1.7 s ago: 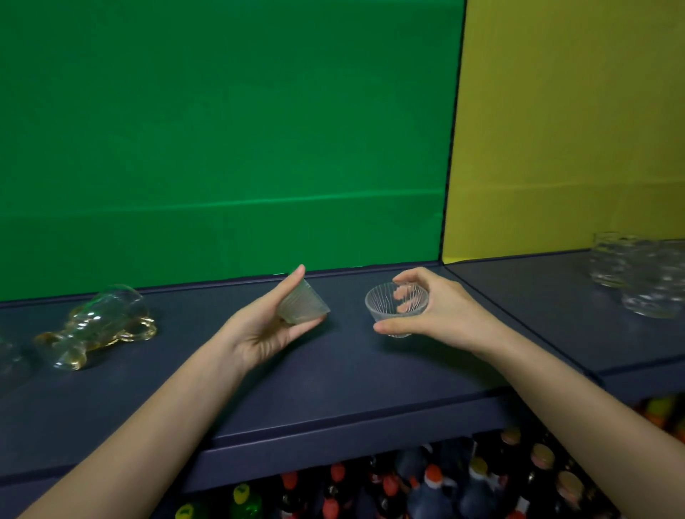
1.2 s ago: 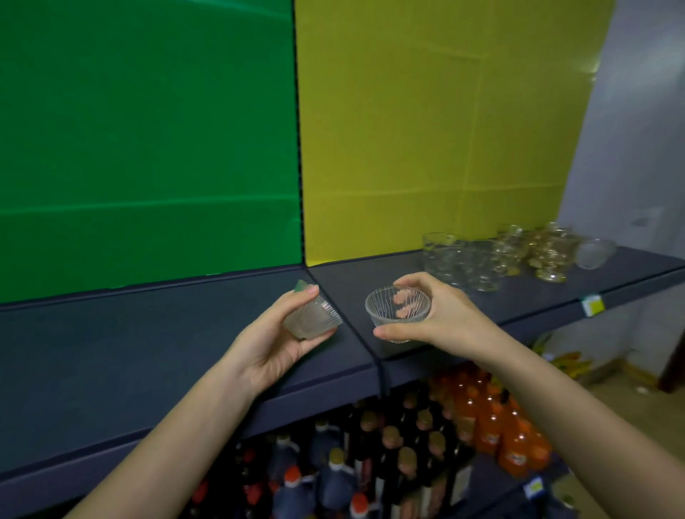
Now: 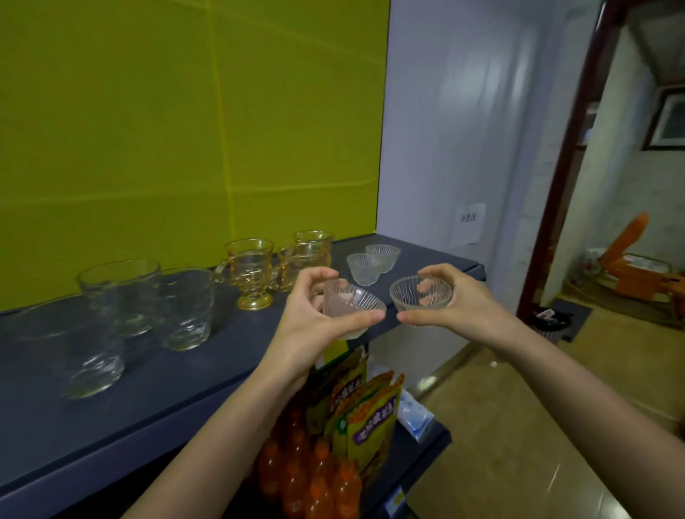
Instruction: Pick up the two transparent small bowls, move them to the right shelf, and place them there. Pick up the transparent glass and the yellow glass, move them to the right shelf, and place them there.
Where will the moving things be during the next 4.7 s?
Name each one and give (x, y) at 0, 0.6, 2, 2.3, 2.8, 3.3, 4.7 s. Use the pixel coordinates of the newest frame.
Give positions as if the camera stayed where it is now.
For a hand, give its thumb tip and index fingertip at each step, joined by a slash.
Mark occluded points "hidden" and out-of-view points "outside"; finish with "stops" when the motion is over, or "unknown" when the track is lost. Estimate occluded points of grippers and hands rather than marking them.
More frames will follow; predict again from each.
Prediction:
small ribbed glass bowl: (353, 307) (388, 278) (395, 258) hidden hidden hidden hidden
small ribbed glass bowl: (421, 297) (414, 271) (396, 259) stops
left hand: (386, 321)/(346, 273) (410, 290)/(373, 258) (400, 264)/(376, 242) (369, 283)/(347, 290) outside unknown
right hand: (395, 315)/(412, 271) (411, 281)/(414, 249) (413, 255)/(404, 229) (390, 269)/(376, 257) (175, 415)/(124, 399) unknown

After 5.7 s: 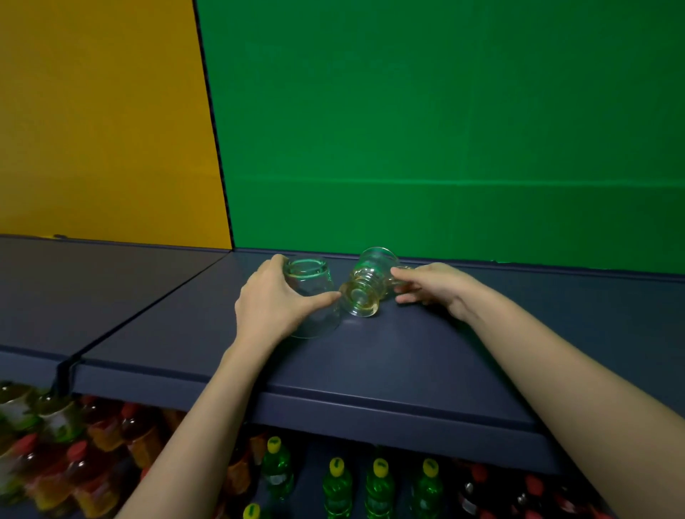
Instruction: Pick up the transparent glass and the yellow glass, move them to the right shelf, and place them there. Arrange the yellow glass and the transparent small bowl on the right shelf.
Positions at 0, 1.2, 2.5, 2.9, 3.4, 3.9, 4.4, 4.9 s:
yellow footed glass mug: (370, 280) outside outside outside outside outside outside outside
clear dimpled glass tumbler: (311, 296) (627, 314) outside outside outside stops
left hand: (343, 288)/(296, 268) outside/(619, 299) outside outside outside outside outside outside
right hand: (388, 269)/(393, 282) outside unknown

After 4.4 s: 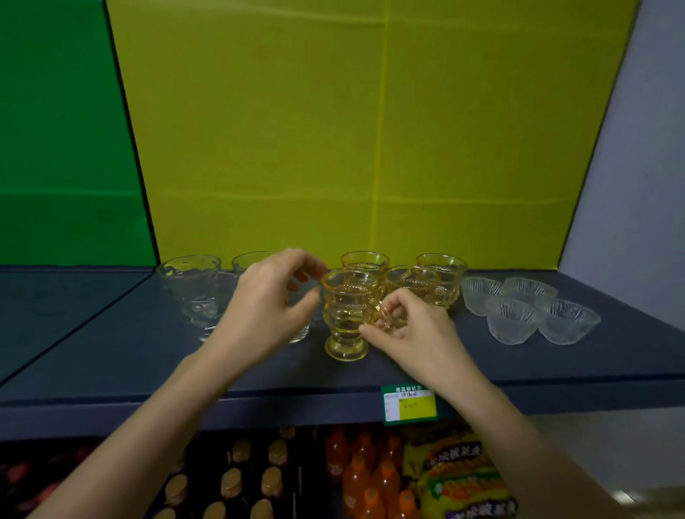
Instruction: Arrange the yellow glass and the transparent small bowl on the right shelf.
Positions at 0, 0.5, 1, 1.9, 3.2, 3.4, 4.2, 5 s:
yellow footed glass mug: (349, 314) (348, 314) (348, 314) (348, 314) (350, 315) (349, 315) (355, 311) (366, 308)
yellow footed glass mug: (412, 287) (412, 287) (412, 287) (412, 287) (410, 308) (426, 309) (457, 312) (455, 312)
yellow footed glass mug: (441, 279) (441, 279) (437, 285) (421, 269) stops
left hand: (319, 286)/(328, 274) (358, 253)/(352, 233) (377, 267)/(363, 247) (371, 259)/(360, 239) (385, 286)/(366, 266) (381, 301)/(370, 263) (391, 301)/(374, 265) (368, 293)/(382, 264)
right hand: (358, 323)/(378, 314) (441, 269)/(442, 245) (438, 287)/(427, 247) (419, 273)/(409, 243) (389, 285)/(386, 260) (411, 286)/(400, 262) (443, 285)/(428, 263) (451, 291)/(433, 261)

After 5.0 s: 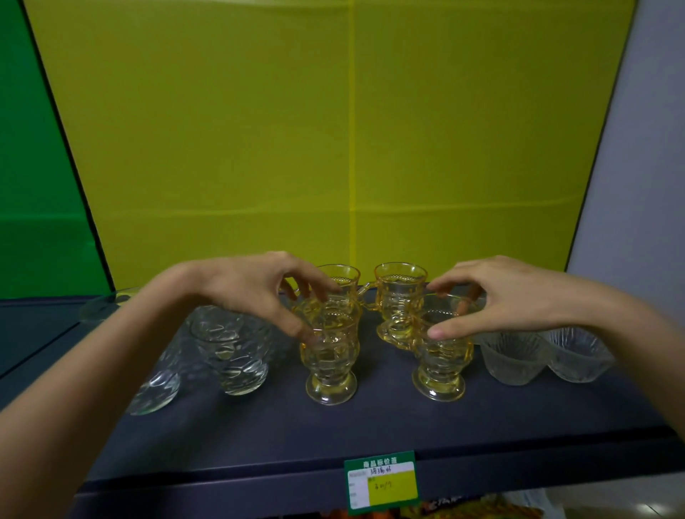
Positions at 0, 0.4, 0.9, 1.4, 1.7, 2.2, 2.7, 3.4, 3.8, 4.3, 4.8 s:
small ribbed glass bowl: (475, 326) (475, 326) (475, 326) (475, 326) (475, 326) (475, 326) (481, 312) (500, 287) (525, 329) (517, 339) (513, 339)
small ribbed glass bowl: (528, 313) (528, 313) (528, 313) (528, 313) (528, 313) (528, 313) (525, 312) (561, 279) (589, 320) (570, 335) (564, 335)
yellow footed glass mug: (442, 349) (437, 346) (422, 339) (421, 337) (425, 333) stops
left hand: (322, 341)/(349, 294) (354, 338)/(344, 297) (359, 332)/(329, 294) (364, 327)/(331, 287) (423, 276)/(384, 257) (541, 295)/(511, 288) (521, 316)/(467, 290) (547, 284)/(498, 254) (578, 340)/(520, 287) (569, 347)/(509, 301) (556, 375)/(496, 307)
right hand: (430, 334)/(412, 286) (427, 332)/(408, 285) (410, 326)/(399, 283) (412, 321)/(406, 277) (493, 262)/(472, 256) (559, 304)/(540, 287) (534, 317)/(513, 287) (570, 279)/(550, 251) (626, 329)/(563, 287) (589, 347)/(550, 302) (608, 380)/(561, 307)

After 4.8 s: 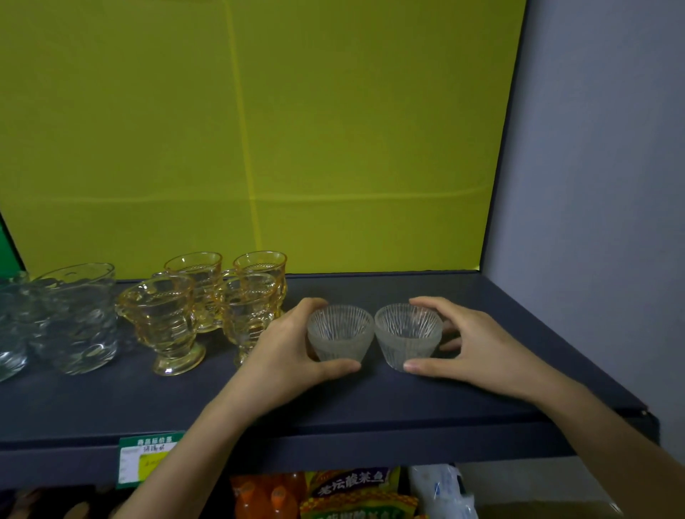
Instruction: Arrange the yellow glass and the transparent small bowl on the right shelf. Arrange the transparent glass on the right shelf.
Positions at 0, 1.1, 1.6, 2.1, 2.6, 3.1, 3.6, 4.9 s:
small ribbed glass bowl: (340, 349) (354, 316) (354, 316) (354, 316) hidden hidden hidden hidden
small ribbed glass bowl: (408, 348) (408, 315) (408, 315) (408, 315) hidden hidden hidden hidden
small ribbed glass bowl: (340, 329) (353, 301) (353, 301) (353, 301) hidden hidden hidden hidden
small ribbed glass bowl: (408, 326) (408, 299) (408, 299) (408, 299) hidden hidden hidden hidden
clear dimpled glass tumbler: outside outside outside outside outside outside (8, 342) outside
clear dimpled glass tumbler: (78, 327) (78, 327) (78, 327) (78, 327) (78, 327) (73, 329) (77, 334) (73, 248)
left hand: (364, 365)/(334, 297) (364, 320)/(350, 292) (151, 365)/(144, 368) outside outside outside outside outside
right hand: (404, 370)/(401, 298) (431, 311)/(424, 285) (277, 380)/(266, 363) outside outside/(37, 281) outside/(74, 273) outside/(77, 287) outside/(74, 206)

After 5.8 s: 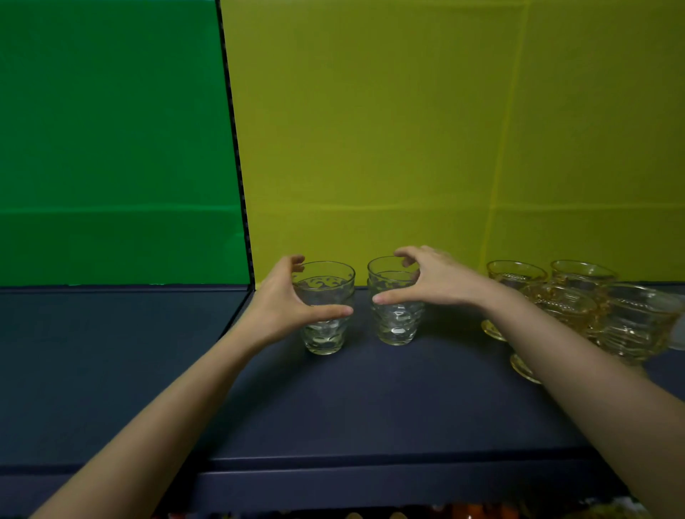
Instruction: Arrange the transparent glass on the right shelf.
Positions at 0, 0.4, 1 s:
clear dimpled glass tumbler: (324, 323) (331, 325) (340, 328)
clear dimpled glass tumbler: (397, 316) (408, 324) (416, 330)
clear dimpled glass tumbler: (324, 295) (331, 298) (340, 300)
clear dimpled glass tumbler: (396, 288) (407, 295) (416, 300)
left hand: (353, 311)/(308, 254) (358, 322)/(315, 268) (359, 325)/(326, 270)
right hand: (372, 296)/(389, 249) (381, 310)/(398, 257) (387, 316)/(411, 259)

